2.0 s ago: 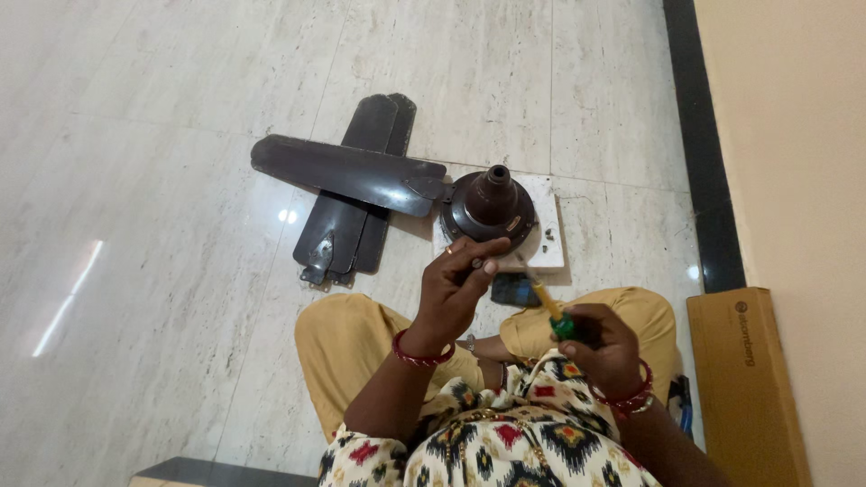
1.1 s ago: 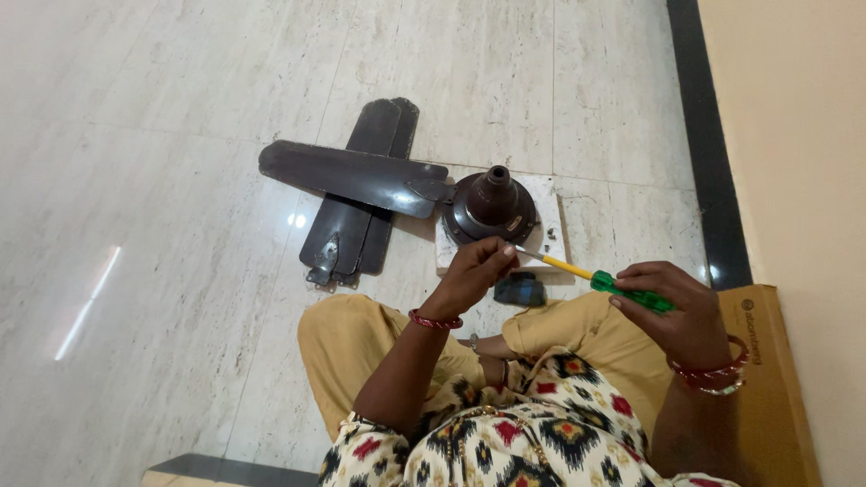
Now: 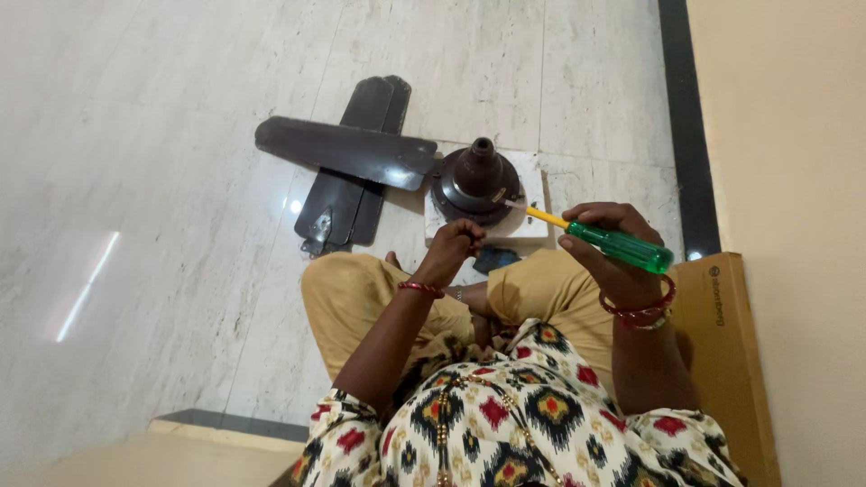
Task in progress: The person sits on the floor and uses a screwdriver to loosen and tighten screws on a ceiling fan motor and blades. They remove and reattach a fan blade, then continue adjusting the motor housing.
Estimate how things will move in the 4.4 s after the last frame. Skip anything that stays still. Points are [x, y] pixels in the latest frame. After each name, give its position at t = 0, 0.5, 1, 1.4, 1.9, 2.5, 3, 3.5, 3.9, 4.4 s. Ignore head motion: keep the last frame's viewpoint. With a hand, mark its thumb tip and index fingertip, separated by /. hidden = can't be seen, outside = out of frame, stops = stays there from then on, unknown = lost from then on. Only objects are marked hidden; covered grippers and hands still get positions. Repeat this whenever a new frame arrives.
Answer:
green and yellow screwdriver: [582, 231] [515, 150] [504, 151] [490, 154] [492, 158] [496, 155] [491, 162] [500, 163] [497, 164] [509, 154]
small metal screw: [482, 232] [461, 164] [459, 161] [459, 160] [464, 160] [463, 163] [463, 166] [462, 169] [460, 171] hidden
left hand: [470, 242]/[479, 234] [423, 143]/[459, 146] [414, 147]/[460, 146] [414, 149]/[461, 147] [417, 150]/[464, 148] [417, 149]/[462, 147] [417, 150]/[463, 148] [416, 150]/[463, 148] [416, 150]/[463, 148] [456, 169]/[471, 170]
right hand: [569, 240]/[583, 219] [500, 158]/[511, 140] [489, 159]/[499, 142] [479, 163]/[489, 147] [480, 165]/[490, 150] [483, 161]/[494, 148] [478, 169]/[488, 154] [486, 168]/[496, 153] [486, 172]/[494, 158] [499, 161]/[509, 147]

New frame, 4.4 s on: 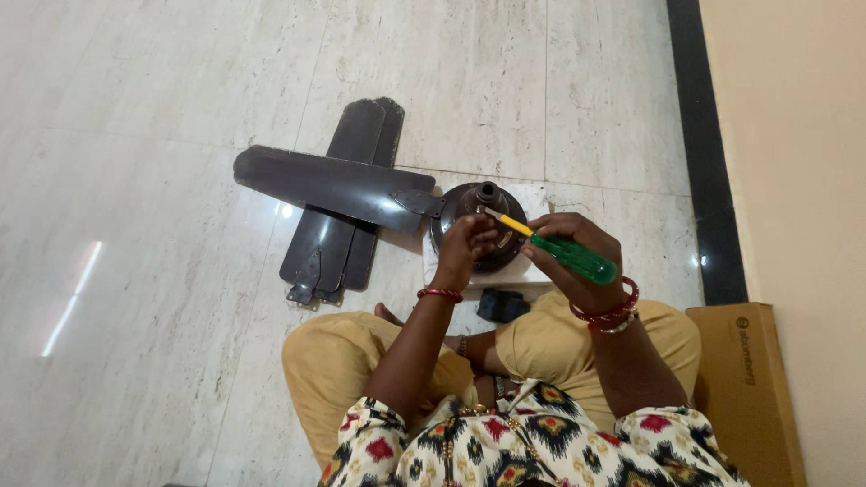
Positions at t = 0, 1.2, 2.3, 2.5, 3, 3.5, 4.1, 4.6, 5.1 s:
green and yellow screwdriver: [541, 241] [576, 233] [560, 238] [565, 238] [559, 228] [530, 246] [503, 244] stops
left hand: [468, 217]/[484, 217] [479, 289]/[478, 289] [509, 287]/[505, 280] [492, 273]/[493, 267] [464, 236]/[463, 227] [440, 216]/[453, 216] [431, 209]/[457, 211] [435, 211]/[460, 211] [441, 227]/[457, 230]
right hand: [529, 248]/[541, 233] [582, 242]/[589, 226] [570, 237]/[577, 227] [576, 235]/[585, 223] [576, 231]/[592, 217] [539, 260]/[557, 238] [506, 255]/[521, 231] stops

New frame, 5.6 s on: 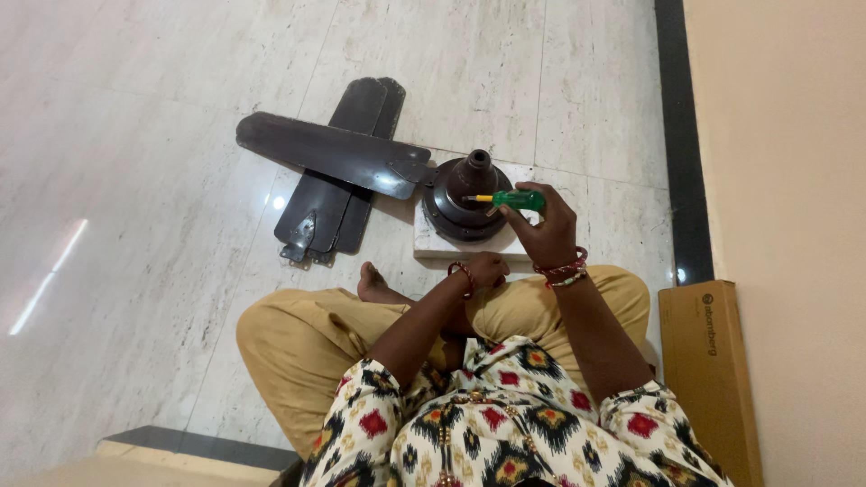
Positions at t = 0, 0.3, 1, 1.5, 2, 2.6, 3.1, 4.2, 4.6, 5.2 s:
green and yellow screwdriver: [502, 199] [513, 196] [564, 226] [583, 243] [572, 236] [577, 242] [578, 250] [589, 245] [593, 268] [531, 286]
left hand: [507, 271]/[505, 278] [505, 285]/[501, 288] [480, 314]/[476, 310] [485, 324]/[481, 316] [483, 277]/[488, 252] [498, 280]/[483, 252] [483, 270]/[481, 247] [499, 250]/[495, 248] [489, 262]/[486, 257] [481, 252]/[465, 248]
right hand: [504, 209]/[519, 186] [515, 206]/[532, 184] [578, 220]/[585, 218] [597, 238]/[600, 237] [588, 234]/[592, 233] [584, 236]/[587, 236] [579, 236]/[585, 237] [594, 233]/[603, 232] [570, 248]/[587, 239] [492, 288]/[475, 267]

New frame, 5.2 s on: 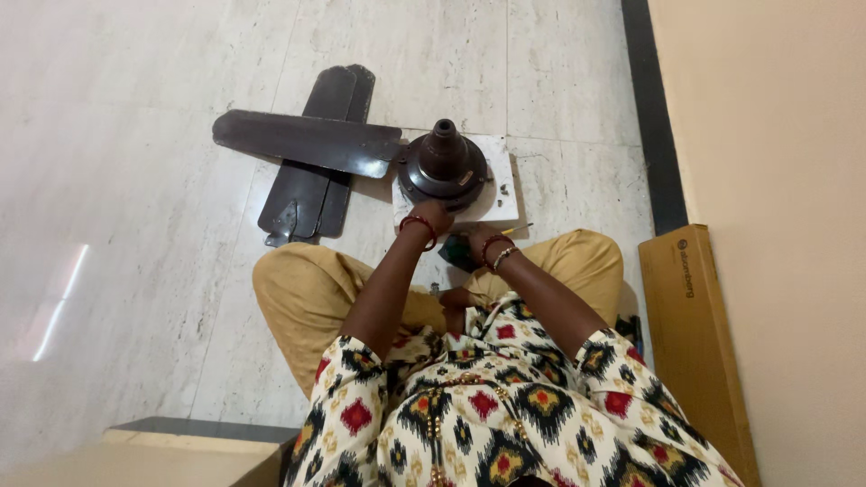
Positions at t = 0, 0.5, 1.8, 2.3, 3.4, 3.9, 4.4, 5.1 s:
green and yellow screwdriver: [495, 235] hidden [450, 207] stops
dark brown fan blade: [309, 142] [309, 142] [303, 138] [307, 142] [296, 138] [296, 138] [293, 143] [285, 147]
brown fan motor housing: [441, 168] [441, 168] [441, 168] [441, 168] [434, 167] [434, 154] [428, 142] [428, 142]
white foam block: [455, 184] [455, 184] [455, 184] [455, 184] [448, 187] [449, 173] [454, 178] [440, 153]
left hand: [453, 217]/[439, 216] [454, 219]/[445, 227] [315, 144]/[282, 144] [308, 168]/[295, 179] [411, 176]/[395, 211] [429, 191]/[419, 230] [353, 156]/[334, 138] [295, 159]/[253, 151]
right hand: [467, 250]/[450, 232] [455, 230]/[449, 219] [443, 248]/[438, 246] [443, 256]/[438, 254] [492, 199]/[510, 201] [491, 156]/[520, 155] [521, 156]/[538, 149] [448, 226]/[447, 215]

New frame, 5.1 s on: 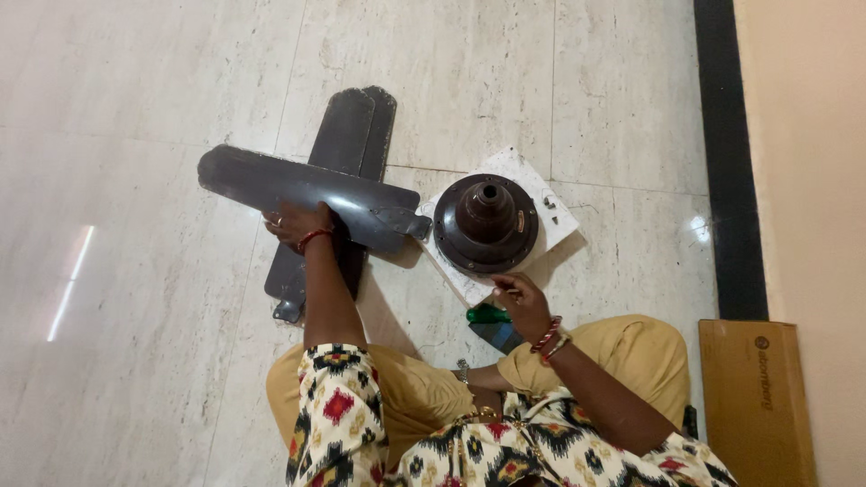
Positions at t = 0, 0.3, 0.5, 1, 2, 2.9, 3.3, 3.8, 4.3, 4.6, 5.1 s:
green and yellow screwdriver: [498, 317] [498, 317] [498, 317] [506, 310] [518, 292] [476, 360] [464, 362] [461, 369] [469, 378] [471, 356] [486, 336]
left hand: [321, 204]/[276, 198] [402, 197]/[386, 175] [399, 189]/[385, 173] [468, 284]/[462, 266] [504, 301]/[509, 310] [443, 258]/[455, 258] [411, 267]/[442, 278] [402, 263]/[449, 263] [441, 287]/[462, 281] [445, 269]/[458, 267] [474, 286]/[480, 283]
right hand: [495, 291]/[494, 277] [460, 309]/[456, 304] [461, 301]/[456, 292] [505, 280]/[505, 282] [523, 273]/[511, 268] [497, 336]/[459, 347] [476, 349]/[468, 359] [478, 343]/[471, 365] [497, 349]/[489, 382] [486, 342]/[478, 360] [482, 315]/[478, 328]

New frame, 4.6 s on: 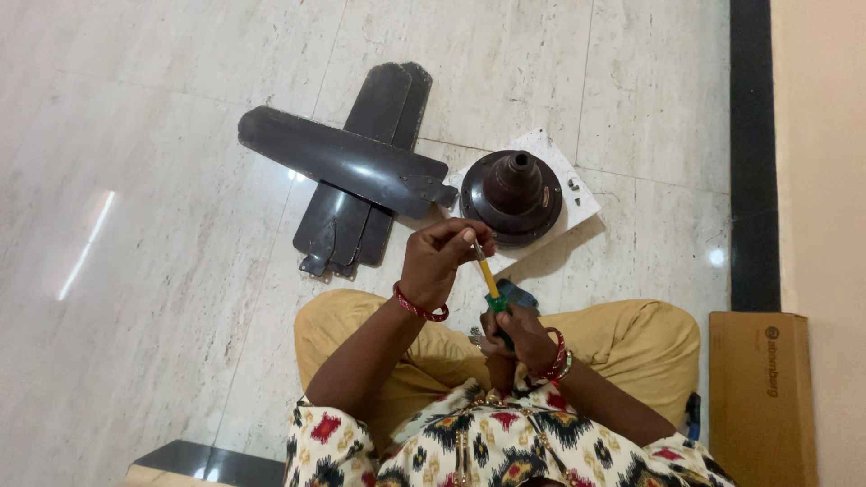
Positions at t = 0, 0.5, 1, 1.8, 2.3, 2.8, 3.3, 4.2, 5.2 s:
green and yellow screwdriver: [495, 299] [509, 286] [500, 268] [510, 267] [495, 280] [508, 312] [515, 323] [517, 326] [503, 340]
left hand: [470, 232]/[482, 232] [497, 253]/[503, 251] [492, 236]/[485, 236] [383, 165]/[386, 183] [451, 205]/[446, 208] [473, 228]/[454, 246] [480, 250]/[485, 255] [474, 262]/[504, 258] [406, 230]/[417, 241]
right hand: [503, 312]/[493, 331] [501, 287]/[495, 301] [490, 265]/[500, 275] [500, 263]/[507, 261] [484, 281]/[493, 289] [510, 310]/[510, 332] [522, 317]/[518, 344] [523, 323]/[523, 352] [501, 342]/[504, 359]

